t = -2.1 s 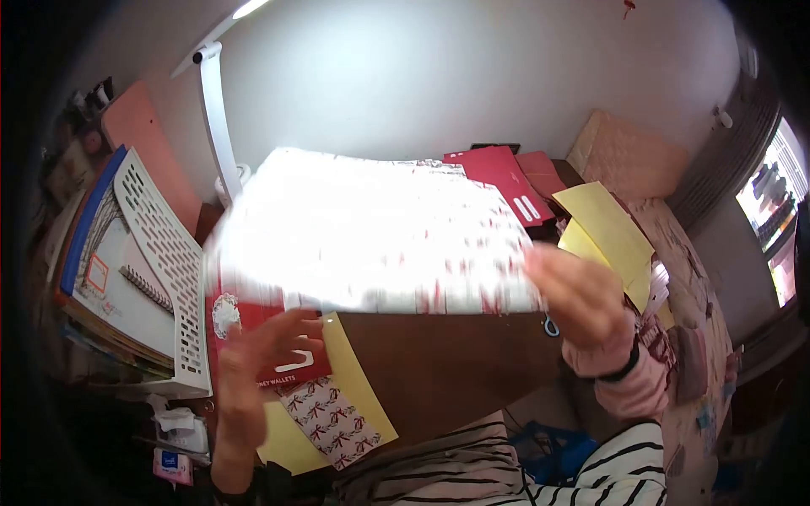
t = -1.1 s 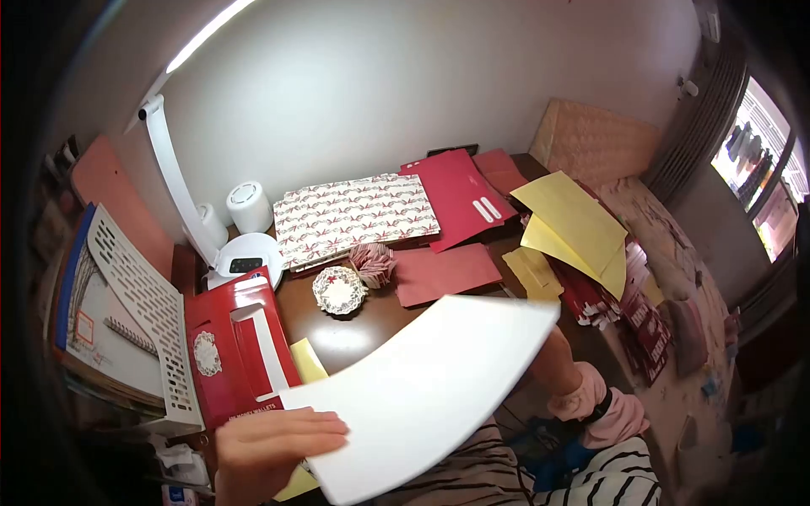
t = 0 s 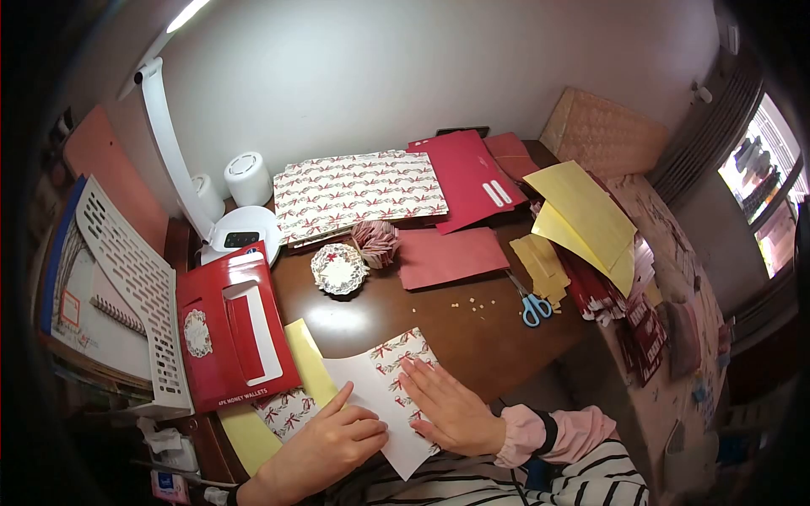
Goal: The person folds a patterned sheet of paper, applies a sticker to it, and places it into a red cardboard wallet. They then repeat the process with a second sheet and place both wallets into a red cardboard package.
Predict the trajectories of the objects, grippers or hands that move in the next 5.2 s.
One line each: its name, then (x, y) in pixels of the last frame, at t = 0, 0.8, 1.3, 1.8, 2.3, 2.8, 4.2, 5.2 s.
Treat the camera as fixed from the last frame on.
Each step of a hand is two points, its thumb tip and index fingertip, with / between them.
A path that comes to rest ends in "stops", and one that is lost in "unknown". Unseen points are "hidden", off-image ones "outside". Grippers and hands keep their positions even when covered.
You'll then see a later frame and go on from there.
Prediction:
bow-patterned card sheet: (392, 392) (392, 399) (407, 400) (415, 401) (412, 405) (410, 402) (415, 404) (423, 413)
left hand: (369, 451)/(381, 440) (366, 432)/(342, 387) (409, 463)/(374, 382) (422, 455)/(380, 379) (422, 450)/(384, 380) (399, 450)/(379, 379) (408, 455)/(376, 379) (413, 458)/(386, 391)

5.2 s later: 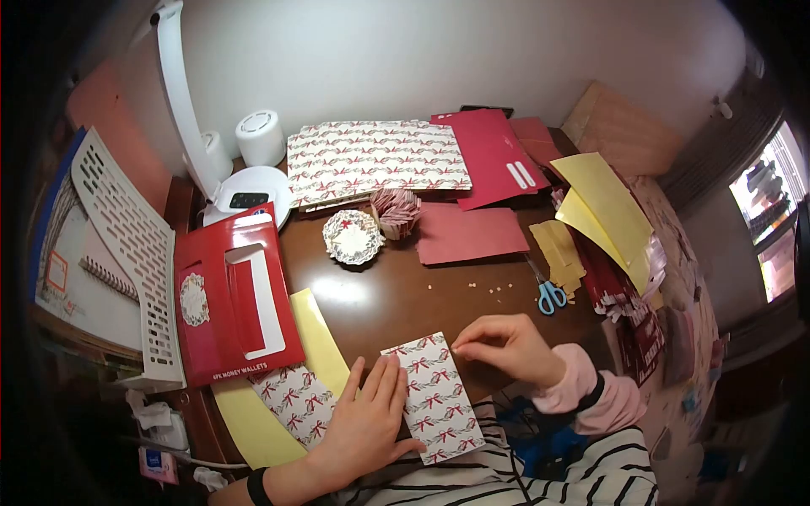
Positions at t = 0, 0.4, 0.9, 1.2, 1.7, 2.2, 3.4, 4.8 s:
left hand: (418, 444)/(396, 372) (402, 421)/(401, 380) (390, 412)/(396, 381) stops
right hand: (461, 352)/(453, 345) (444, 387)/(431, 371) (441, 388)/(426, 371) (441, 389)/(426, 371) (450, 395)/(432, 372) (439, 393)/(427, 376) (428, 371)/(428, 360) (437, 255)/(427, 250)

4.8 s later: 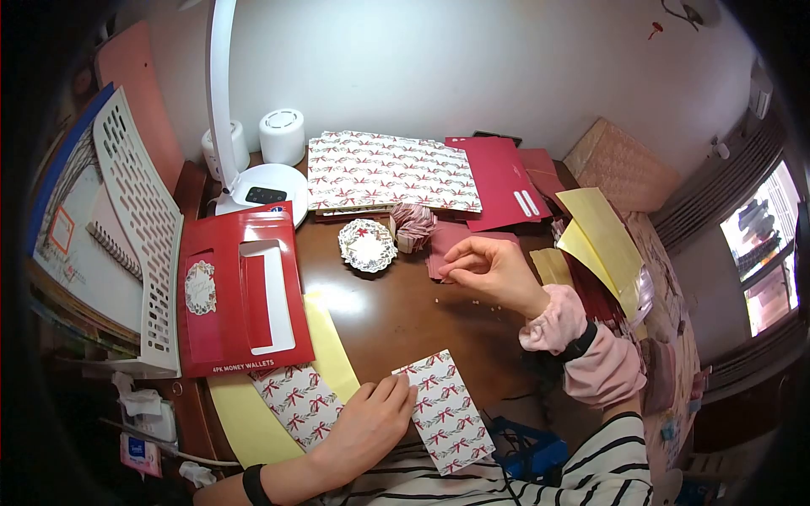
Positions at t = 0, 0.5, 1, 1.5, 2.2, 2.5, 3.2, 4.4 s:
small red label sticker: hidden hidden (442, 244) (456, 386) (450, 410) (459, 425) (437, 412) (433, 415)
left hand: (394, 418)/(406, 387) (394, 418)/(407, 387) (393, 418)/(407, 388) (393, 418)/(408, 389) (430, 427)/(435, 408) (435, 443)/(442, 428) (427, 417)/(420, 408) (411, 433)/(416, 394)
right hand: (451, 270)/(442, 265) (440, 239)/(441, 228) (468, 252)/(462, 241) (474, 383)/(469, 376) (460, 409)/(454, 391) (466, 422)/(456, 399) (447, 425)/(441, 406) (457, 423)/(442, 409)

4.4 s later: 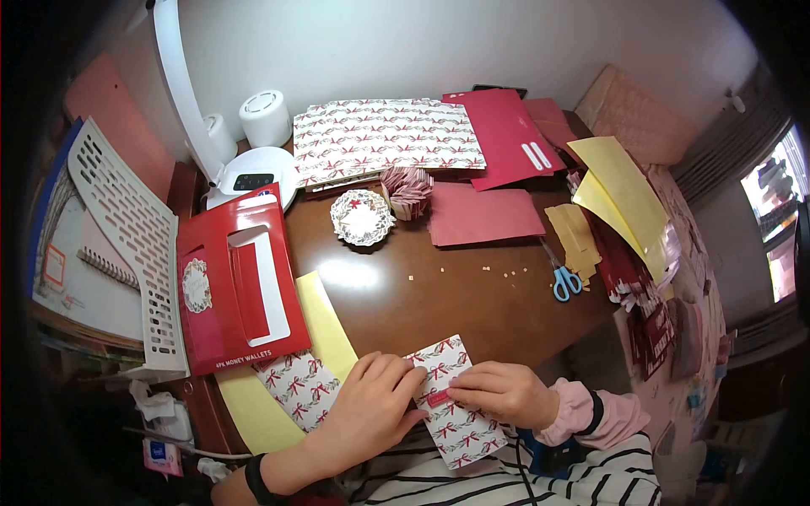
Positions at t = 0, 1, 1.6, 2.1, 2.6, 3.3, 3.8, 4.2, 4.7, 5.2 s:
folded bow-patterned money wallets: (299, 387) (299, 387) (299, 387) (299, 387) (299, 387) (299, 387) (299, 387) (299, 387) (294, 379) (383, 354)
small red label sticker: (442, 397) (437, 376) (437, 376) (437, 376) (436, 376) (440, 374) (440, 373) (439, 374) (439, 400) (459, 362)
left hand: (418, 418)/(422, 376) (402, 393)/(414, 360) (395, 388)/(412, 360) (393, 389)/(412, 361) (394, 393)/(414, 359) (396, 393)/(415, 362) (392, 396)/(412, 363) (403, 397)/(417, 366) (368, 424)/(328, 391) (392, 429)/(407, 385)
right hand: (469, 404)/(450, 391) (466, 390)/(449, 373) unknown

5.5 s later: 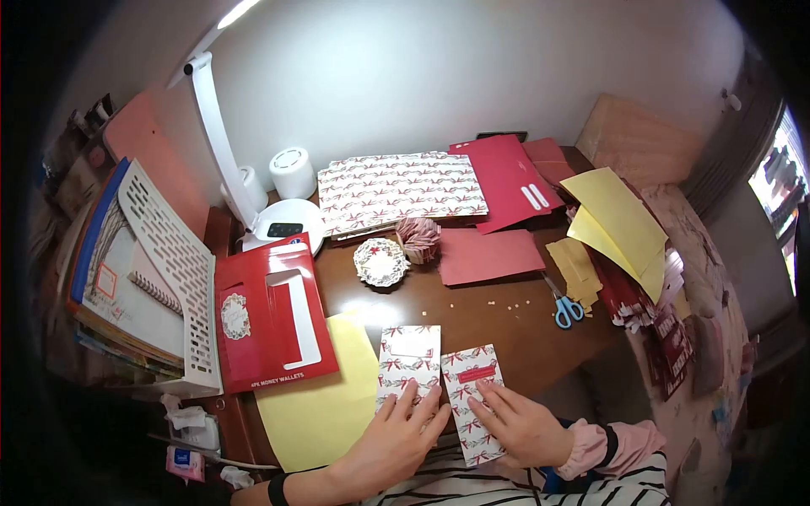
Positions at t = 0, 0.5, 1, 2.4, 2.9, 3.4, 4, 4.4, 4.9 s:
bow-patterned card sheet: (476, 405) (468, 392) (453, 368) (464, 381) (468, 383) (462, 386) stops
folded bow-patterned money wallets: (409, 371) (435, 362) (438, 353) (459, 374) (463, 375) (457, 378) stops
left hand: (419, 440)/(437, 404) (439, 440)/(452, 389) (404, 417)/(435, 372) (408, 401)/(414, 383) (403, 403)/(410, 390) (404, 409)/(410, 395) (394, 405)/(406, 391) (398, 404)/(406, 393) unknown
right hand: (489, 456)/(473, 397) (447, 460)/(479, 371) (460, 443)/(462, 381) (480, 386)/(500, 324) (482, 393)/(495, 330) (474, 397)/(478, 348) (517, 280)/(511, 259) (527, 255)/(526, 251) (522, 274)/(523, 270)

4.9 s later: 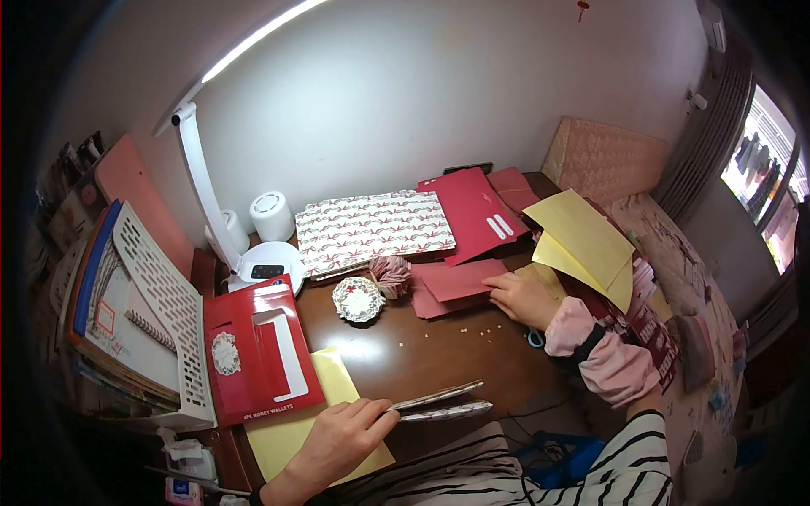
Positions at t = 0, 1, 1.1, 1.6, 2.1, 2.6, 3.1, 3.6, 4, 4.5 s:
bow-patterned card sheet: (439, 412) (438, 412) (439, 412) (439, 410) (440, 410) (441, 409) (411, 411) (437, 411) (443, 411) (458, 410)
folded bow-patterned money wallets: (432, 397) (432, 396) (431, 394) (432, 394) (433, 393) (432, 392) (420, 398) (426, 388) (440, 391) (455, 400)
bunch of red envelopes: (462, 280) (503, 296) (490, 329) (502, 366) (516, 365) (547, 353) (491, 378) (465, 388) (458, 392) (461, 403)
right hand: (491, 301)/(491, 297) (538, 310)/(535, 278) (532, 339)/(529, 311) (529, 379)/(524, 355) (555, 372)/(549, 340) (580, 363)/(568, 353) (435, 427)/(433, 413) (564, 344)/(539, 307) (487, 415)/(498, 348) (471, 419)/(474, 369)

